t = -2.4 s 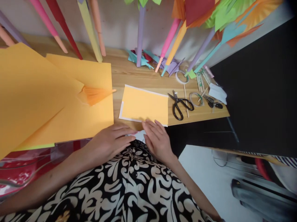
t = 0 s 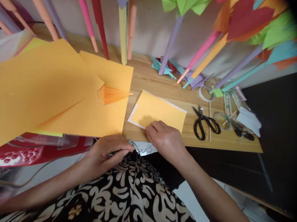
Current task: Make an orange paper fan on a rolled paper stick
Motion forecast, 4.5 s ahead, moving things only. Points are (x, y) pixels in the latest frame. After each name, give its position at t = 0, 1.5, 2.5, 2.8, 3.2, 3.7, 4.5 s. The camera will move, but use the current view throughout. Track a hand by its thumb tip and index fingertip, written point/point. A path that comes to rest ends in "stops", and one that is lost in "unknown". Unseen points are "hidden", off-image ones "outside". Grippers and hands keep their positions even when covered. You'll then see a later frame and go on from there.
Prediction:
small orange paper sheet: (158, 113) (159, 129) (157, 128) (155, 126) (157, 142) (156, 145) (153, 143)
short white tape backing strip: (133, 113) (134, 129) (131, 131) (131, 131) (136, 138) (135, 133) (140, 130)
long white tape backing strip: (165, 101) (162, 113) (158, 112) (156, 111) (165, 125) (179, 147) (174, 144)
left hand: (127, 149)/(135, 151) (136, 143)/(138, 147) (132, 146)/(135, 152) (132, 146)/(135, 151) (132, 147)/(134, 155) (133, 137)/(132, 139) (130, 136)/(130, 139)
right hand: (149, 129)/(152, 133) (139, 140)/(135, 141) (136, 140)/(133, 143) (143, 137)/(135, 135) (139, 129)/(131, 132) (140, 128)/(145, 135) (153, 125)/(156, 131)

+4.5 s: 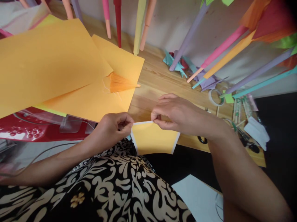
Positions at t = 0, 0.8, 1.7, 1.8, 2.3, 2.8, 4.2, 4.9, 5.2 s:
small orange paper sheet: (155, 137) (161, 137) (160, 137) (161, 137) (173, 135) (168, 114) (166, 116) (164, 120) (166, 120)
short white tape backing strip: (143, 123) (151, 121) (151, 121) (151, 121) (154, 120) (143, 119) (142, 118) (168, 99) (232, 112)
long white tape backing strip: (176, 142) (180, 144) (180, 146) (181, 146) (199, 143) (172, 101) (167, 101) (158, 97) (171, 101)
left hand: (133, 126)/(132, 129) (141, 122)/(142, 124) (140, 122)/(140, 126) (140, 122)/(141, 125) (147, 126)/(143, 128) (144, 122)/(142, 125) (144, 127)/(143, 131) (144, 126)/(139, 131) (140, 125)/(137, 130)
right hand: (158, 119)/(159, 125) (162, 119)/(163, 124) (165, 119)/(162, 123) (165, 119)/(163, 123) (170, 110)/(166, 115) (150, 122)/(146, 123) (148, 126)/(144, 129) (175, 101)/(172, 102) (244, 117)/(237, 118)

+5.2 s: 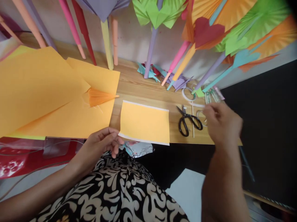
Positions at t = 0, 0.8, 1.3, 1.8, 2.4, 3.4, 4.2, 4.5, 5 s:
small orange paper sheet: (145, 123) (147, 125) (144, 125) (146, 123) (137, 125) (137, 128) stops
long white tape backing strip: (146, 105) (149, 108) (146, 107) (151, 104) (141, 104) (162, 112) (161, 111) stops
left hand: (121, 132)/(120, 137) (111, 136)/(113, 129) (120, 99)/(120, 89) (127, 103)/(128, 99) (126, 103)/(124, 107) (128, 108)/(129, 112) stops
right hand: (205, 108)/(201, 110) (182, 122)/(178, 115) (167, 112)/(166, 113) (175, 114)/(176, 115) (163, 108)/(162, 106) (132, 106)/(132, 110) (132, 107)/(131, 109) (133, 107)/(131, 108) (135, 108)/(130, 105)

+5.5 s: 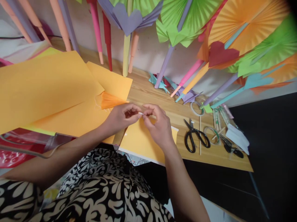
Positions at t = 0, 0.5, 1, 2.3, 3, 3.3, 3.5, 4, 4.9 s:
long white tape backing strip: (174, 128) (180, 142) (176, 132) (173, 121) (174, 124) (173, 122) (172, 122) (172, 125) (179, 129)
left hand: (140, 114)/(140, 114) (136, 110)/(135, 113) (139, 114)/(136, 116) (138, 115)/(138, 118) (138, 115)/(138, 117) (137, 115)/(137, 118) (137, 115)/(137, 118) (138, 115)/(137, 118) (137, 113)/(134, 115)
right hand: (145, 115)/(142, 107) (150, 117)/(146, 108) (148, 113)/(143, 105) (143, 113)/(140, 117) (142, 113)/(140, 116) (142, 113)/(139, 117) (142, 113)/(140, 117) (144, 114)/(140, 116) (147, 116)/(141, 113)

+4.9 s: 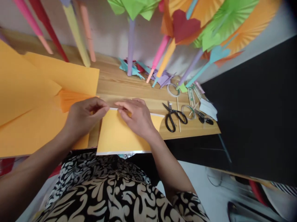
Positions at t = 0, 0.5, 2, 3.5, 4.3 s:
small orange paper sheet: (128, 133) (130, 129) (132, 122) (138, 135) (136, 135)
long white tape backing strip: (155, 115) (133, 108) (133, 101) (122, 109) (120, 108)
left hand: (109, 108)/(107, 111) (106, 107)/(103, 108) (102, 100)/(99, 98) (157, 112)/(153, 115) (155, 112)/(152, 115)
right hand: (121, 109)/(114, 106) (163, 114)/(159, 109) (161, 110)/(158, 103) (156, 116)/(152, 115) (155, 117)/(150, 116)

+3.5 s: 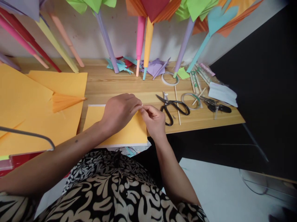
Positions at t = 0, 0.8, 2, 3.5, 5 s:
small orange paper sheet: (122, 131) (119, 131) (117, 131) (115, 128) (133, 111)
long white tape backing strip: (98, 105) (97, 105) (98, 105) (132, 102) (60, 181)
left hand: (139, 104)/(139, 108) (138, 105)/(137, 109) (135, 106)/(136, 110) (127, 102)/(127, 105) (53, 168)/(63, 166)
right hand: (140, 109)/(136, 108) (139, 110)/(136, 110) (138, 111)/(134, 111) (140, 109)/(137, 110) (153, 98)/(152, 96)

